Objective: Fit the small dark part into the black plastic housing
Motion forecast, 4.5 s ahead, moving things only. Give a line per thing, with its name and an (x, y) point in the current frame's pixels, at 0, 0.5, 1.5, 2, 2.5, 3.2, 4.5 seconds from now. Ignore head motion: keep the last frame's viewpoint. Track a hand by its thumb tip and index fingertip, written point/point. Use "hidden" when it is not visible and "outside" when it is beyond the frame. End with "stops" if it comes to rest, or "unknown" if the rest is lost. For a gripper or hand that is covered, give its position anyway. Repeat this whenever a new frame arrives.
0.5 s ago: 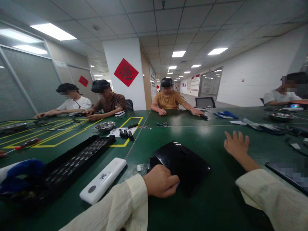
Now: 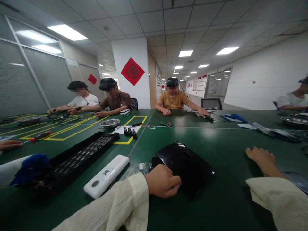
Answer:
small dark part with clear stem: (155, 161) (155, 161) (156, 166) (155, 164) (186, 143) (187, 142) (188, 149)
left hand: (178, 186)/(178, 185) (178, 185)/(177, 185) (186, 223)/(185, 215) (189, 214)/(186, 208) (186, 208)/(177, 205) (186, 206)/(177, 203) (185, 204)/(179, 202)

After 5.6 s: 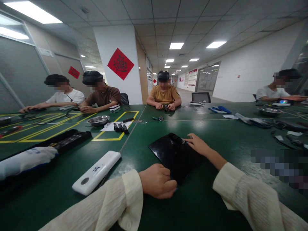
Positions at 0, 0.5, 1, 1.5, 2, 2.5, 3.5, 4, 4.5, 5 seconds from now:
left hand: (174, 189)/(168, 188) (174, 189)/(168, 188) (173, 187)/(168, 187) (168, 169)/(167, 169) (163, 154)/(166, 156) (158, 150)/(162, 157) (160, 150)/(162, 160) (159, 149)/(160, 159) (159, 151)/(159, 161) (159, 152)/(160, 158)
right hand: (188, 142)/(184, 140) (188, 141)/(186, 142) (188, 141)/(186, 140) (192, 139)/(190, 139) (178, 146)/(175, 144) (162, 157)/(160, 158) (164, 154)/(161, 155) stops

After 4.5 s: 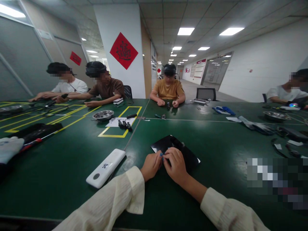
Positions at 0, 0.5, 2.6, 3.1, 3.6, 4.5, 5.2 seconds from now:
black plastic housing: (178, 148) (178, 148) (173, 148) (169, 147) (169, 145) (163, 150) (164, 151)
small dark part with clear stem: (177, 142) (177, 142) hidden hidden hidden (174, 149) (175, 150)
left hand: (162, 156)/(161, 165) (161, 157)/(162, 161) (159, 151)/(159, 156) (158, 148)/(156, 153) (160, 145)/(158, 149) (159, 145)/(160, 151) (160, 145)/(160, 154)

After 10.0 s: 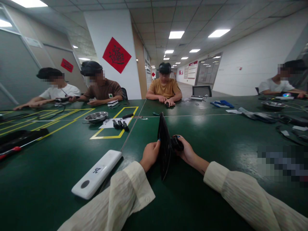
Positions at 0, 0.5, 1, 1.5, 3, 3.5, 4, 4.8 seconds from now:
left hand: (160, 140)/(160, 151) (160, 140)/(160, 147) (160, 141)/(161, 147) (159, 141)/(160, 151) (158, 142)/(160, 144) (160, 140)/(161, 149) stops

